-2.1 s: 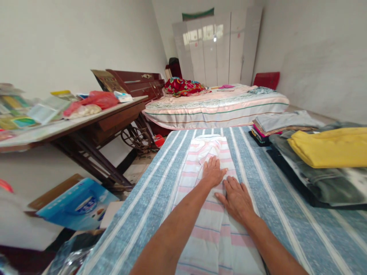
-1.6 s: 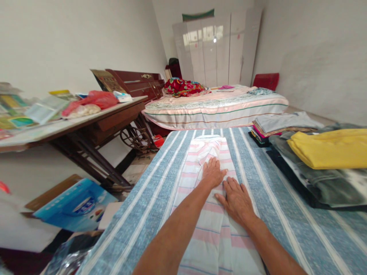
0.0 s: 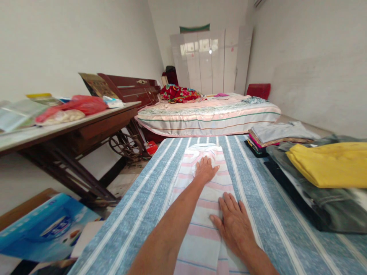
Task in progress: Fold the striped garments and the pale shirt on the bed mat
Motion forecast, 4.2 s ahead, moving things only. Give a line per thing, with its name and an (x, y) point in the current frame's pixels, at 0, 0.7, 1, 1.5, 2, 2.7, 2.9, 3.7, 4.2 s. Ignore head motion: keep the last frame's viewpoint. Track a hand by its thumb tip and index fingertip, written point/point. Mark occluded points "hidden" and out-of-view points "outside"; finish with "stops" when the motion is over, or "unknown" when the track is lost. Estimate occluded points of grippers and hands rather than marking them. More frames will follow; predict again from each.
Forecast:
left hand: (218, 166)/(210, 159) (221, 164)/(213, 157) (223, 164)/(213, 155) (222, 164)/(212, 157) (219, 171)/(207, 164) (216, 174)/(199, 168) (217, 173)/(201, 166) (223, 169)/(213, 162) (218, 172)/(205, 165)

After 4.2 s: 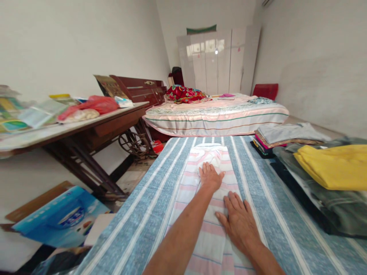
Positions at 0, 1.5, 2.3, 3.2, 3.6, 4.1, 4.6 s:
left hand: (223, 171)/(210, 164) (227, 157)/(223, 152) (231, 156)/(225, 151) (232, 154)/(227, 151) (230, 153)/(226, 150) (206, 212)/(206, 197) outside/(209, 248)

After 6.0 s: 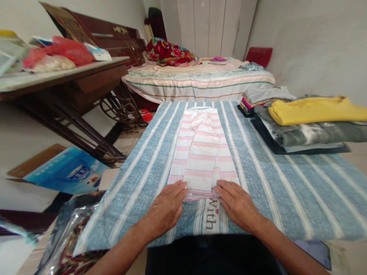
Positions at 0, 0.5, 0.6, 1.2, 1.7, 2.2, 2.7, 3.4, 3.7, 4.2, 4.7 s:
left hand: (176, 203)/(189, 192) (174, 199)/(189, 189) (175, 198)/(188, 188) (181, 197)/(189, 189) (181, 197)/(188, 192) (181, 190)/(185, 190) (180, 196)/(186, 195) (181, 194)/(185, 196) (180, 192)/(184, 196) (180, 192)/(188, 188) (176, 201)/(195, 187)
right hand: (223, 197)/(215, 189) (222, 192)/(215, 187) (222, 192)/(215, 187) (218, 194)/(215, 188) (217, 197)/(214, 190) (217, 198)/(214, 189) (220, 195)/(214, 188) (218, 191)/(213, 184) (219, 192)/(215, 184) (225, 188)/(215, 184) (225, 191)/(208, 183)

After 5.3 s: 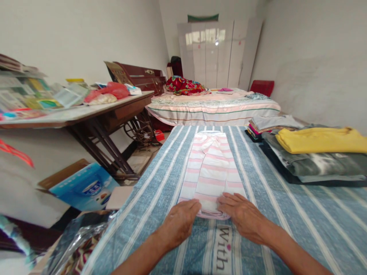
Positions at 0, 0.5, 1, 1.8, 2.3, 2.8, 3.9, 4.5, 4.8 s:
pale shirt with pink stripes: (212, 169) (213, 159) (215, 186) (210, 158) (209, 158) (210, 160) (212, 166) stops
left hand: (188, 217)/(200, 212) (196, 197)/(196, 203) (192, 223)/(190, 237) (198, 147)/(199, 148) (198, 147)/(197, 147) (197, 145)/(196, 145) stops
right hand: (236, 218)/(216, 211) (243, 192)/(228, 195) (257, 255)/(242, 258) (217, 146)/(214, 149) (217, 145)/(214, 147) (219, 145)/(218, 146) (221, 145)/(222, 146) stops

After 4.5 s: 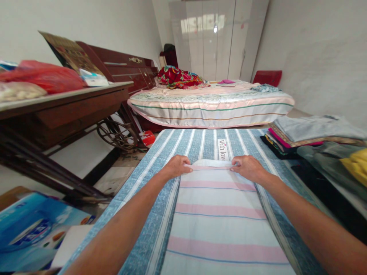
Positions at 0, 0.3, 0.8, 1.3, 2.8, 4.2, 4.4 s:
left hand: (192, 170)/(190, 168) (190, 170)/(190, 168) (206, 179)/(205, 168) (215, 199)/(212, 182) outside outside outside/(203, 263)
right hand: (232, 168)/(233, 168) (232, 168)/(234, 168) (221, 185)/(218, 172) (221, 210)/(221, 186) outside outside/(251, 265) outside/(251, 262)

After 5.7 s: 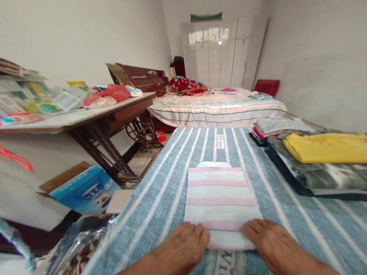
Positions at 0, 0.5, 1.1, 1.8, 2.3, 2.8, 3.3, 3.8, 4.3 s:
pale shirt with pink stripes: (220, 202) (217, 176) (217, 179) (215, 176) (215, 176) (215, 176) (211, 173) (216, 174) (220, 240)
left hand: (195, 246)/(205, 240) (200, 164)/(199, 164) (200, 166)/(197, 165) (217, 189)/(214, 172) (210, 173)/(206, 164) (218, 191)/(216, 173) (218, 187)/(220, 170) (213, 167)/(217, 163) (203, 228)/(211, 220)

